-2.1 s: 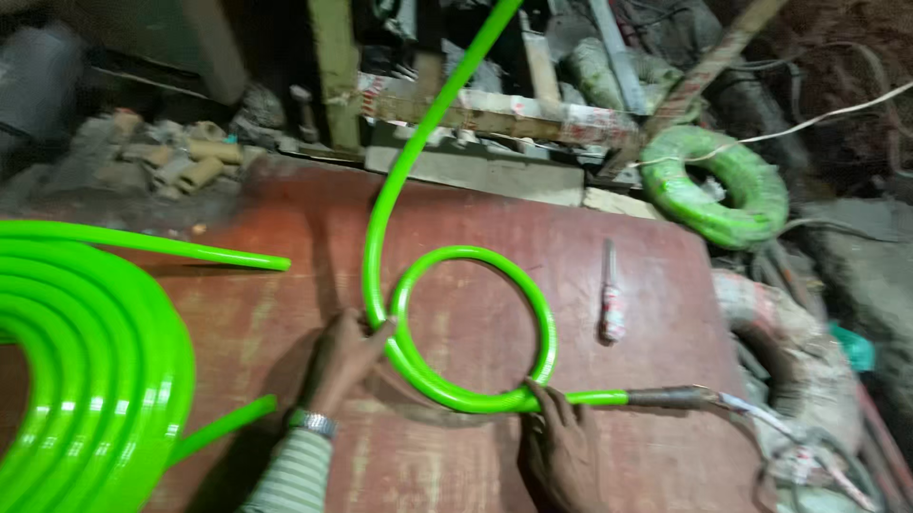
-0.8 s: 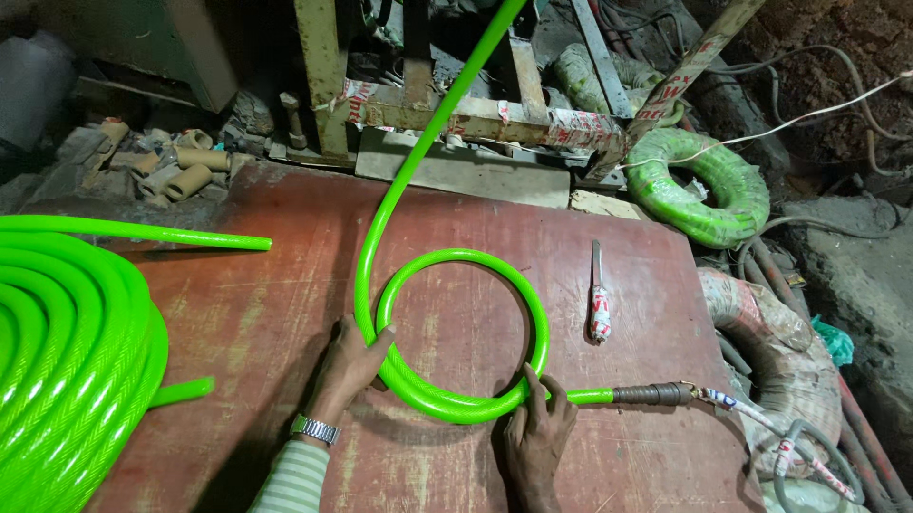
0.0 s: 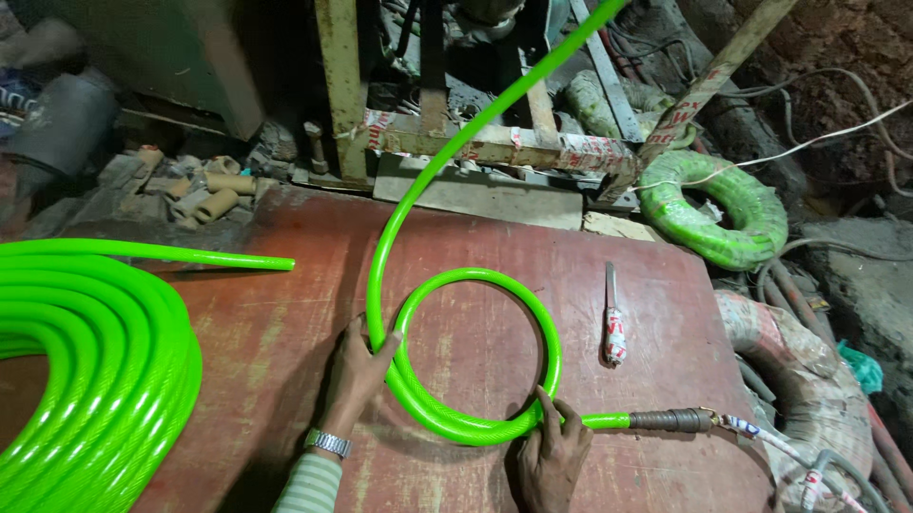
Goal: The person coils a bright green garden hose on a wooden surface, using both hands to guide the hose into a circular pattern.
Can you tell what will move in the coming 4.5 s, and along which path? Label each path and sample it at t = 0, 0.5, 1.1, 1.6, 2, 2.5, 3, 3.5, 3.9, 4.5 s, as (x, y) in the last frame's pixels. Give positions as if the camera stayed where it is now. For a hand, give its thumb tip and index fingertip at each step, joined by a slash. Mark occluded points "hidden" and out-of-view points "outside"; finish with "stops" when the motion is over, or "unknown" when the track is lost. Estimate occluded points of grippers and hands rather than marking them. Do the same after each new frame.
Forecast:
left hand: (397, 335)/(376, 318) (387, 334)/(372, 292) (394, 356)/(409, 317) (388, 324)/(382, 338) (384, 325)/(380, 351) (396, 335)/(378, 355) (389, 338)/(379, 316) (405, 346)/(383, 317) stops
right hand: (539, 432)/(540, 390) (538, 426)/(536, 393) (606, 338)/(601, 342) outside/(881, 203) (623, 289)/(645, 273) (587, 296)/(582, 284) (585, 318)/(572, 301) (598, 339)/(592, 327) (574, 372)/(579, 355) (569, 390)/(569, 371)

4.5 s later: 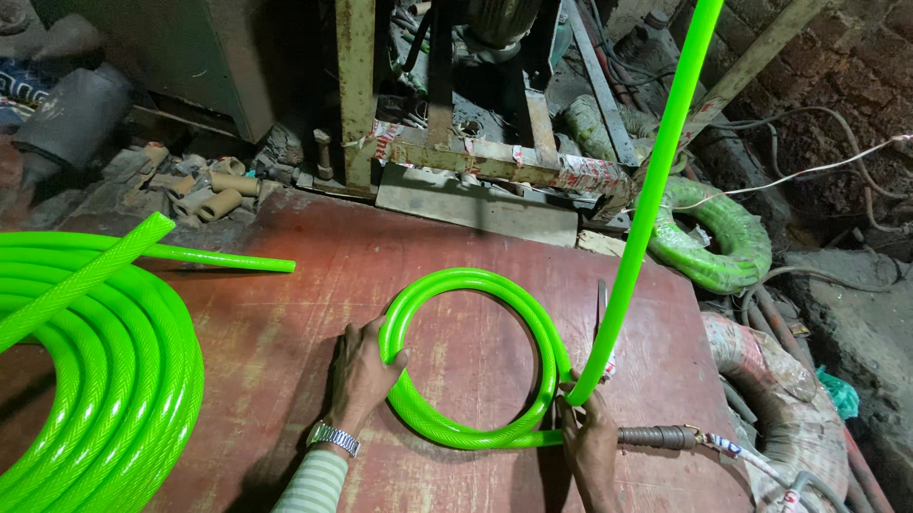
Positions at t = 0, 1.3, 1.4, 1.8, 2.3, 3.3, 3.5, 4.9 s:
left hand: (402, 357)/(383, 318) (386, 342)/(384, 315) (391, 347)/(385, 316) (387, 349)/(386, 313) (388, 349)/(391, 313) (389, 346)/(389, 314) (389, 345)/(389, 313) (386, 332)/(399, 332)
right hand: (563, 403)/(564, 384) (558, 423)/(558, 388) (556, 423)/(559, 389) (563, 439)/(569, 380) (596, 373)/(600, 359) (581, 385)/(590, 371) (576, 391)/(595, 374) (541, 415)/(567, 388)

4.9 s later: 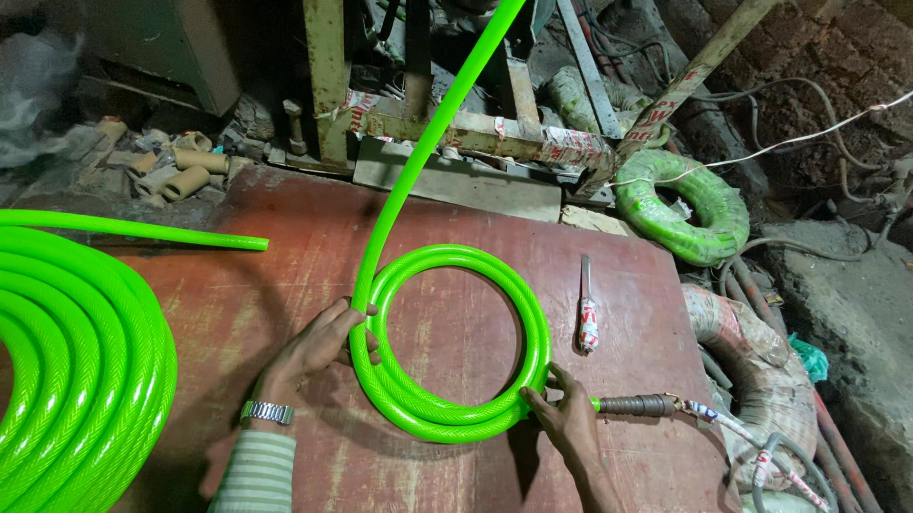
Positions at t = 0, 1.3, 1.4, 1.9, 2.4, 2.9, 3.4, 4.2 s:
left hand: (363, 312)/(377, 312) (346, 327)/(338, 292) (348, 326)/(342, 292) (354, 321)/(346, 293) (357, 317)/(347, 295) (355, 317)/(348, 293) (353, 322)/(351, 283) (353, 321)/(356, 288)
right hand: (523, 389)/(548, 362) (472, 442)/(486, 414) (461, 442)/(474, 418) (450, 436)/(459, 429) (483, 260)/(476, 231) outside (609, 101)/(626, 86) (631, 173)/(664, 152)

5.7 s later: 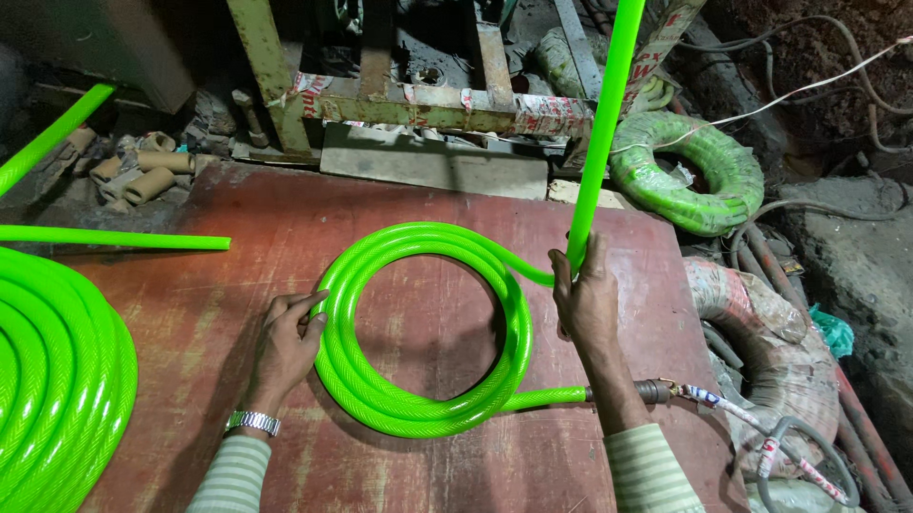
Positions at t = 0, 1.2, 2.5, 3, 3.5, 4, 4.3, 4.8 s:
left hand: (323, 318)/(327, 291) (316, 319)/(318, 290) (562, 222)/(533, 177) (471, 253)/(481, 228) (434, 287)/(442, 273) (434, 325)/(441, 307) (434, 343)/(439, 322) (426, 378)/(438, 366)
right hand: (553, 257)/(577, 238) (544, 317)/(569, 300) (527, 366)/(540, 338) (529, 370)/(530, 341) (530, 375)/(531, 341) (533, 374)/(539, 341) (532, 387)/(537, 347) (540, 388)/(538, 351)

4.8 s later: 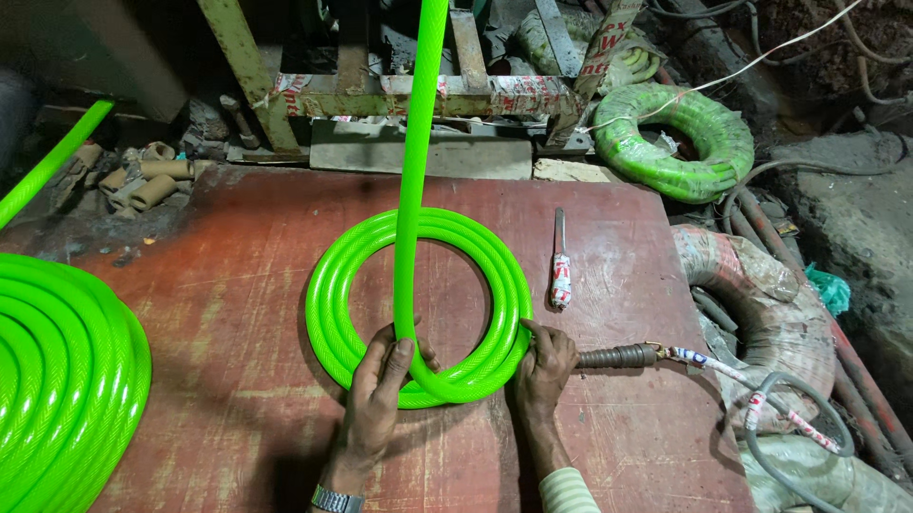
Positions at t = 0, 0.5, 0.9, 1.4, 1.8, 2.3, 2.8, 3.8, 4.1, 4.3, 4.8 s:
bright green garden hose: (419, 225) (419, 224) (418, 223) (409, 223) (408, 225) (396, 226) stops
left hand: (407, 343)/(420, 333) (388, 359)/(405, 331) (369, 345)/(352, 293) (329, 329)/(352, 320) (332, 332)/(355, 325) (327, 344)/(350, 380) (306, 327)/(309, 309) (285, 311)/(287, 316) (293, 316)/(283, 300) stops
right hand: (530, 357)/(525, 322) (532, 335)/(530, 324) (523, 335)/(528, 324) (529, 340)/(533, 324) (496, 371)/(527, 351) (496, 375)/(521, 353) (488, 381)/(520, 354) (453, 391)/(462, 386) (396, 434)/(404, 416) (430, 427)/(418, 409) (433, 426)/(414, 408)

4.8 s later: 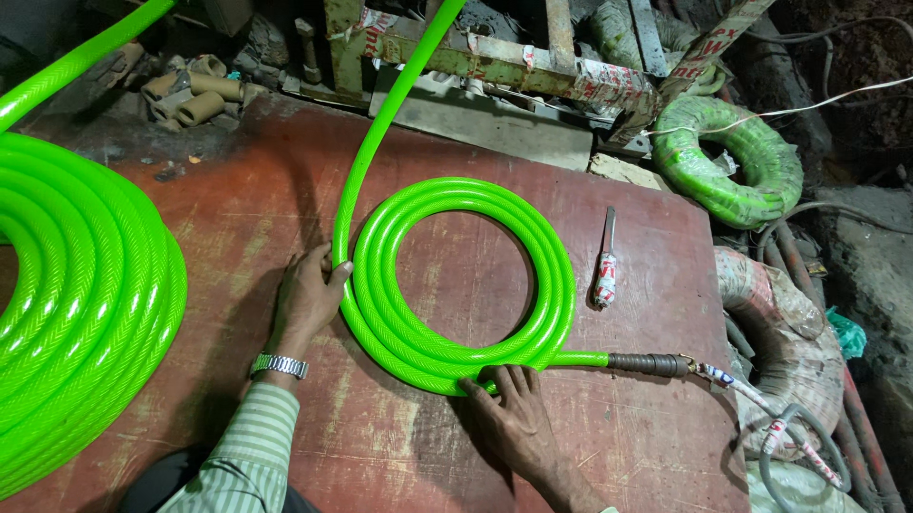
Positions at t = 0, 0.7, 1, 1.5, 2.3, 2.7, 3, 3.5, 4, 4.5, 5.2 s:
left hand: (347, 264)/(335, 248) (350, 268)/(339, 242) (350, 266)/(340, 241) (354, 266)/(347, 232) (351, 264)/(348, 232) (350, 266)/(352, 231) (351, 267)/(353, 235) stops
right hand: (476, 401)/(462, 380) (443, 402)/(439, 381) (439, 390)/(454, 381) (539, 101)/(553, 62) (600, 26)/(618, 21) (663, 80)/(682, 69) (644, 110)/(660, 104) (626, 146)/(645, 131) (614, 180)/(632, 169) (612, 208)/(626, 202) (607, 253)/(622, 241)

